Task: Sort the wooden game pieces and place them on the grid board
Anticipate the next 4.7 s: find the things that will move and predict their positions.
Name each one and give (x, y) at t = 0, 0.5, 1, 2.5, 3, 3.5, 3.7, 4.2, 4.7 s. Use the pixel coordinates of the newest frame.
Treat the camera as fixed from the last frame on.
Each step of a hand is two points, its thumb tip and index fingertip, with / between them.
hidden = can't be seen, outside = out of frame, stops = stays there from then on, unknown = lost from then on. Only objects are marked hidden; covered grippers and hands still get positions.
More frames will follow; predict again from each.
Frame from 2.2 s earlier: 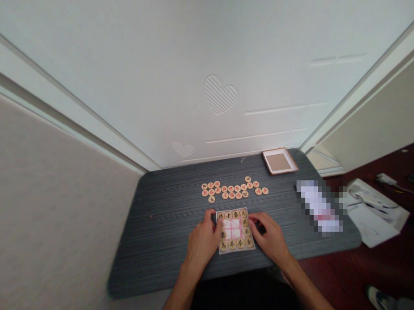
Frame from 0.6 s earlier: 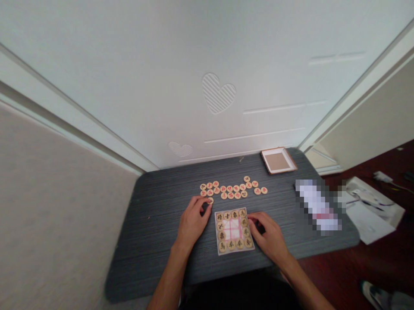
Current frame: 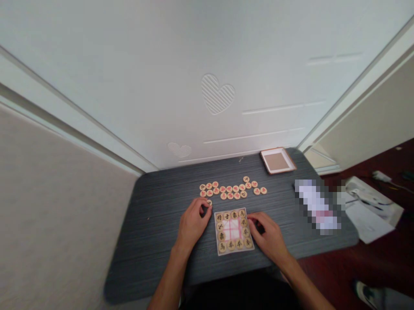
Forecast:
round wooden piece with black character: (209, 203) (212, 215) (235, 231) (226, 226) stops
left hand: (209, 208)/(208, 208) (214, 219)/(213, 216) (238, 236)/(240, 229) (217, 229)/(215, 212) (218, 227)/(218, 213) (217, 225)/(216, 213) (216, 224)/(216, 214) (217, 223)/(216, 215) (222, 224)/(216, 213)
right hand: (252, 223)/(246, 220) (252, 222)/(247, 220) (244, 231)/(240, 226) (230, 228)/(226, 227) (231, 230)/(225, 228) (248, 224)/(244, 222) (267, 220)/(264, 216) stops

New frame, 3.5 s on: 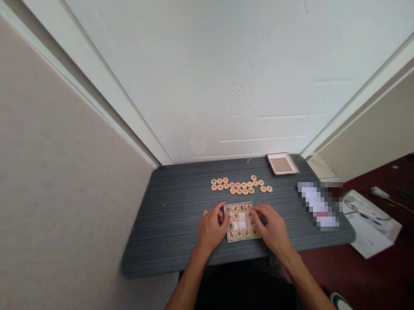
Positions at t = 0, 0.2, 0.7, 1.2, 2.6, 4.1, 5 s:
round wooden piece with black character: (213, 182) (213, 182) (213, 182) (213, 182) (213, 182) (211, 179) (222, 210)
left hand: (227, 214)/(226, 204) (226, 213)/(226, 205) (227, 212)/(226, 206) (231, 213)/(226, 204) (228, 208)/(226, 205) (208, 183)/(212, 176) (226, 213)/(224, 206)
right hand: (256, 213)/(252, 212) (273, 211)/(270, 209) (276, 213)/(273, 211) (275, 213)/(272, 210) (257, 181)/(254, 179) (259, 197)/(256, 194) (261, 197)/(258, 194)

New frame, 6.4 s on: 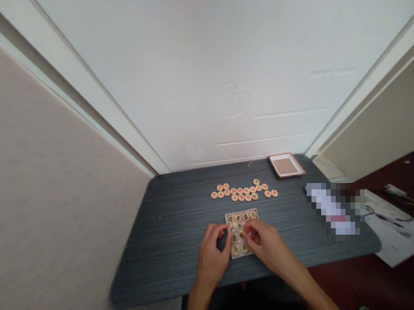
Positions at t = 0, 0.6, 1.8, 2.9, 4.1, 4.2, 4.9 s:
left hand: (230, 235)/(230, 229) (232, 236)/(230, 230) (227, 234)/(228, 229) (229, 233)/(228, 228) (255, 195)/(257, 193) (257, 195)/(257, 193) (260, 199)/(255, 198)
right hand: (248, 235)/(244, 236) (246, 236)/(244, 238) (250, 235)/(242, 234) (260, 222)/(256, 218) (271, 218)/(267, 221) stops

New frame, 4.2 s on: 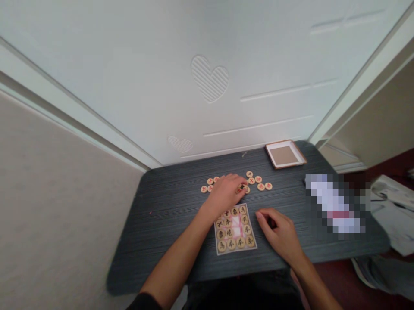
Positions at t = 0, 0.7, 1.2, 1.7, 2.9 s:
round wooden piece with black character: (246, 189) (249, 194) (250, 195) (231, 219) (235, 221)
left hand: (246, 191)/(247, 187) (251, 194)/(246, 193) (248, 199)/(247, 196) (232, 224)/(231, 219) (233, 227)/(235, 221)
right hand: (260, 216)/(256, 217) (260, 215)/(257, 217) (260, 215)/(258, 216) (259, 216)/(257, 217) (255, 224)/(252, 221)

